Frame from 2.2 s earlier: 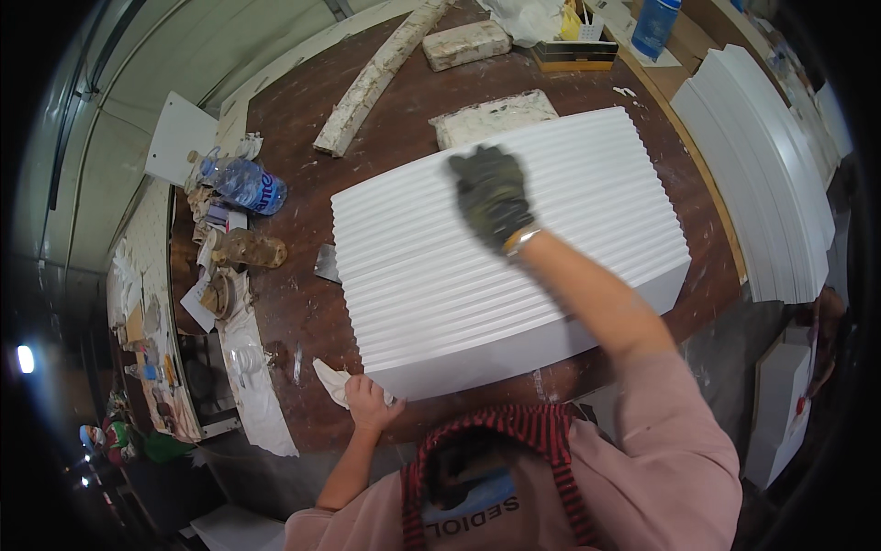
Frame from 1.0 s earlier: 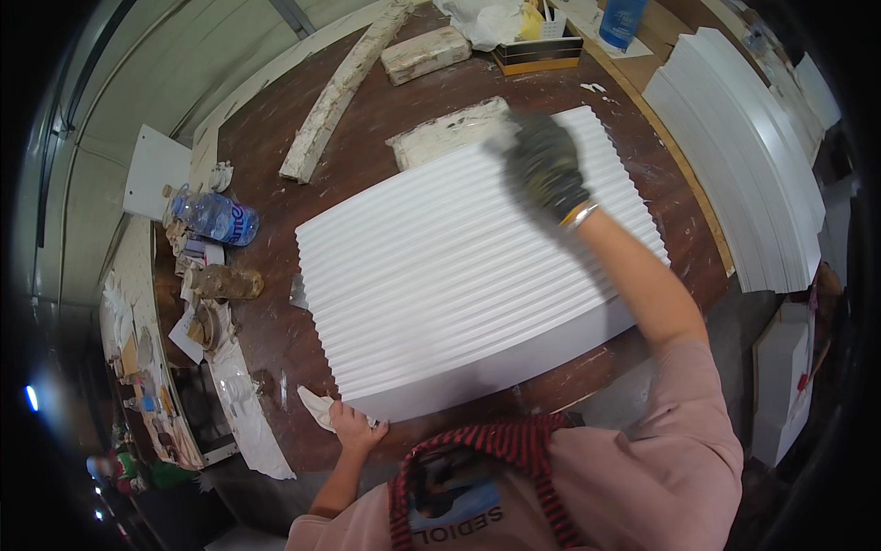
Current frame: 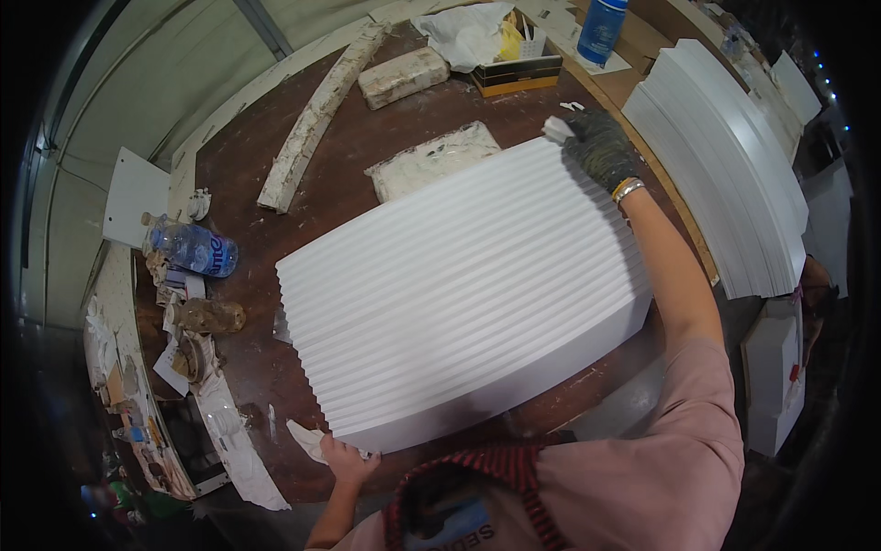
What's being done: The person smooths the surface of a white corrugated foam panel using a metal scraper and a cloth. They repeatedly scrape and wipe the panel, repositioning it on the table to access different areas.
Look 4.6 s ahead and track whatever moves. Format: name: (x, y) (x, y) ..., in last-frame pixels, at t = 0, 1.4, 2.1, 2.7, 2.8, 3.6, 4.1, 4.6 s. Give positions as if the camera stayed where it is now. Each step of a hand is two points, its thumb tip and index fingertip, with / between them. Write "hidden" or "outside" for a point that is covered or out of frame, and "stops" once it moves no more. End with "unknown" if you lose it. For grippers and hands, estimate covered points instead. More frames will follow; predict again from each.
small grey-white sanding pad: (556, 129) (604, 132) (580, 112) (586, 156) (625, 157) (458, 435) (439, 318) (409, 272)
left hand: (378, 452)/(354, 432) (378, 450)/(351, 429) (379, 451)/(351, 429) (380, 446)/(353, 430) (381, 445)/(354, 431) (430, 443)/(444, 411) (418, 334)/(406, 318) (389, 290)/(376, 281)
right hand: (575, 138)/(575, 120) (599, 141)/(605, 132) (572, 115)/(584, 115) (587, 167)/(595, 166) (620, 162)/(628, 159) (460, 453)/(423, 428) (667, 269)/(668, 247) (646, 280)/(652, 263)

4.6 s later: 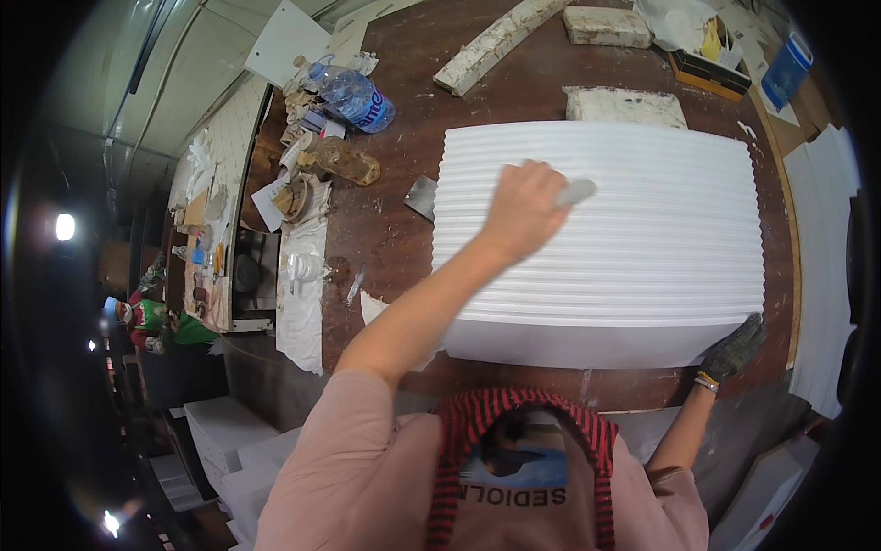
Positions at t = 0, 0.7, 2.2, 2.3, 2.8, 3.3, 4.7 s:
small grey-white sanding pad: (575, 193) (308, 296) hidden hidden hidden hidden hidden
white wiping cloth: (374, 310) (374, 310) (762, 279) (751, 285) (741, 268) (743, 268) (523, 181)
left hand: (549, 201)/(542, 187) (325, 295)/(313, 295) (755, 318)/(772, 295) (720, 309)/(743, 285) (712, 319)/(734, 298) (718, 324)/(742, 305) (573, 162)/(560, 161)
right hand: (745, 324)/(755, 312) (756, 314)/(769, 301) (717, 320)/(728, 310) (720, 320)/(730, 309) (713, 323)/(725, 310) (711, 322)/(720, 308) (719, 329)/(722, 314)

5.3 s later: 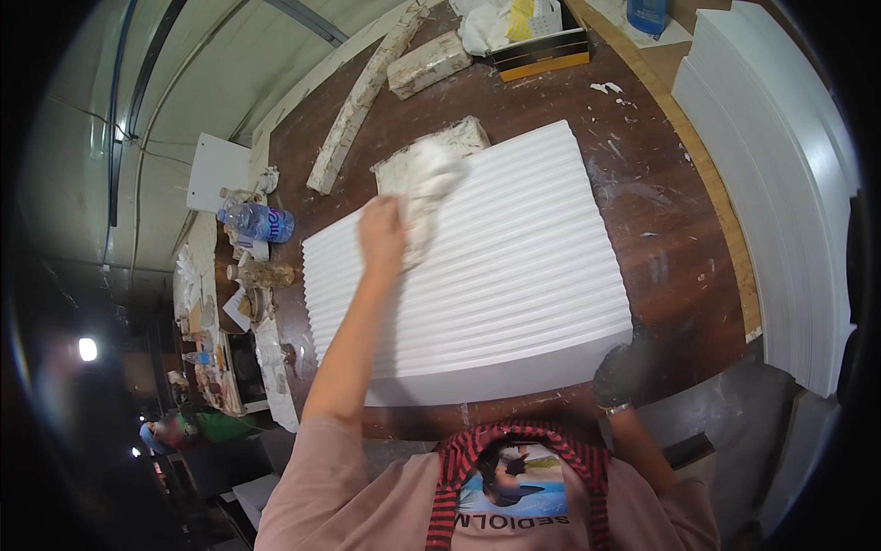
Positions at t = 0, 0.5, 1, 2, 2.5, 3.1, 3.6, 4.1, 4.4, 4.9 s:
stack of white panels with ridged top: (468, 269) (468, 269) (468, 269) (468, 269) (451, 284) (440, 283) (467, 283) (460, 281) stops
white wiping cloth: (424, 186) (575, 123) (355, 205) (306, 249) (321, 278) (311, 276) (325, 253) (365, 207) (311, 240) (287, 323)
left hand: (402, 211)/(402, 200) (578, 138)/(577, 120) (354, 219)/(343, 206) (312, 261)/(306, 248) (322, 279)/(333, 269) (306, 278)/(313, 270) (315, 280)/(312, 266) (357, 224)/(353, 208) (328, 254)/(323, 239) (297, 320)/(287, 307)
right hand: (617, 337)/(629, 320) (618, 342)/(631, 322) (616, 341)/(633, 322) (681, 248)/(672, 222) (618, 168)/(631, 149) (632, 163)/(631, 149) (643, 165)/(631, 142) (636, 164)/(623, 138) (634, 167)/(623, 136) (640, 160)/(613, 135)

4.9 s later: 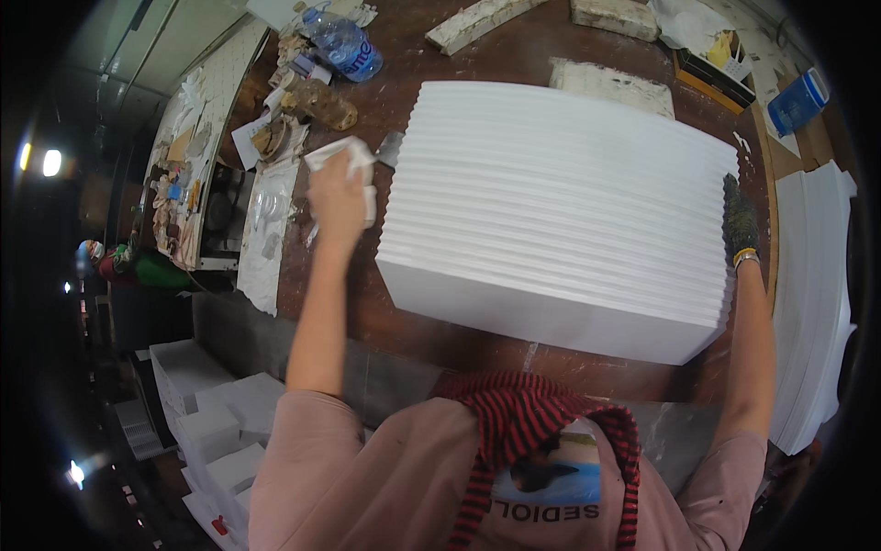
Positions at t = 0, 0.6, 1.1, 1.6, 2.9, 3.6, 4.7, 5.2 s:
white wiping cloth: (347, 168) (389, 199) (346, 225) (338, 294) (437, 173) (575, 210) (599, 215) (734, 204)
left hand: (364, 169)/(357, 149) (418, 228)/(414, 202) (361, 238)/(348, 218) (359, 310)/(356, 300) (460, 174)/(461, 154) (517, 235)/(530, 220) (598, 251)/(615, 228) (708, 206)/(730, 197)
right hand: (734, 208)/(725, 176) (649, 303)/(677, 263) (633, 300)/(658, 264) (632, 296)/(656, 262) (622, 302)/(648, 267) (623, 301)/(649, 267) (683, 328)/(710, 294) (676, 325)/(697, 293)

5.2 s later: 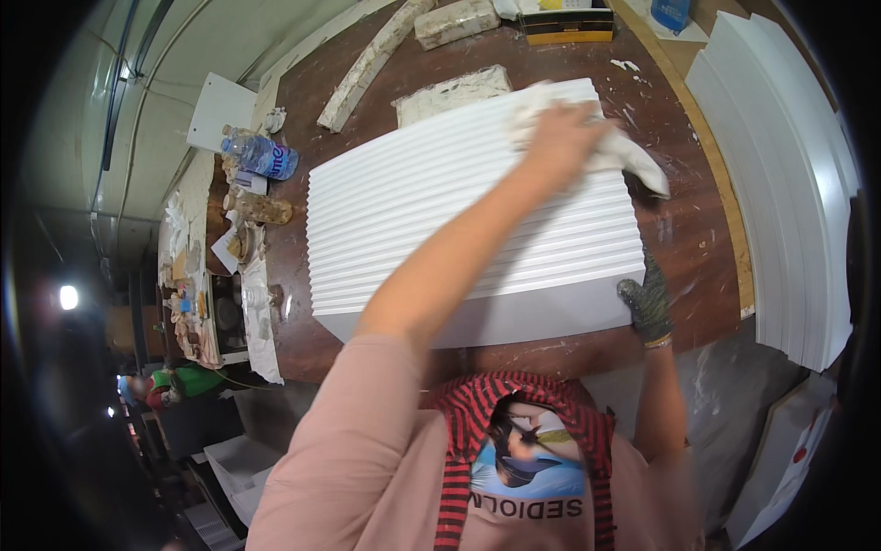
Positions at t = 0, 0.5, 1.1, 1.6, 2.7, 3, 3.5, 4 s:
stack of white panels with ridged top: (475, 214) (475, 214) (471, 228) (486, 230) (498, 225) (494, 217) (497, 207) (525, 195)
white wiping cloth: (592, 135) (289, 277) (308, 321) stops
left hand: (586, 151)/(607, 129) (276, 293)/(274, 286) (303, 261)/(322, 254) (322, 220)/(332, 211) (340, 286)/(356, 272) (331, 266)/(336, 260) (353, 237)/(349, 238) (325, 232)/(325, 226)
right hand: (614, 284)/(634, 241) (625, 282)/(640, 245) (646, 136)/(632, 128) (661, 132)/(652, 130) (710, 219)/(703, 215) (704, 177)/(696, 163) (680, 150)/(672, 122) (664, 128)/(656, 110)

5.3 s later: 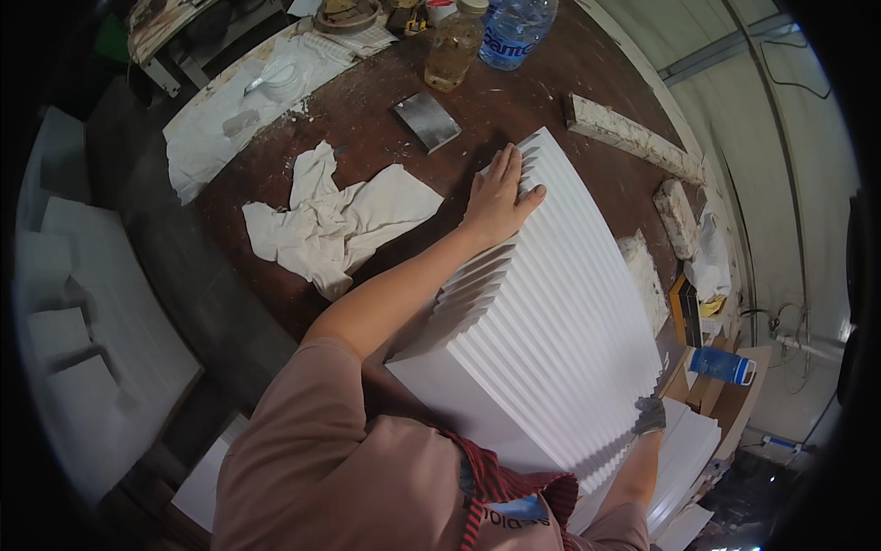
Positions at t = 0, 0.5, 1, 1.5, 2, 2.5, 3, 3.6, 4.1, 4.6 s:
stack of white panels with ridged top: (544, 317) (544, 316) (545, 335) (545, 318) (550, 329) (544, 296) (547, 311) (540, 295) (549, 319) (545, 313)
left hand: (540, 192)/(510, 151) (496, 233)/(489, 194) (476, 327)/(452, 269) (480, 301)/(451, 232) (511, 221)/(475, 174) unknown
right hand: (639, 400)/(641, 395) (639, 396)/(654, 371) (532, 458)/(594, 420) (553, 457)/(593, 432) (640, 416)/(663, 397) (640, 389)/(641, 384) (641, 391)/(646, 376) (647, 384)/(646, 377) (591, 441)/(642, 405) (543, 460)/(605, 421)

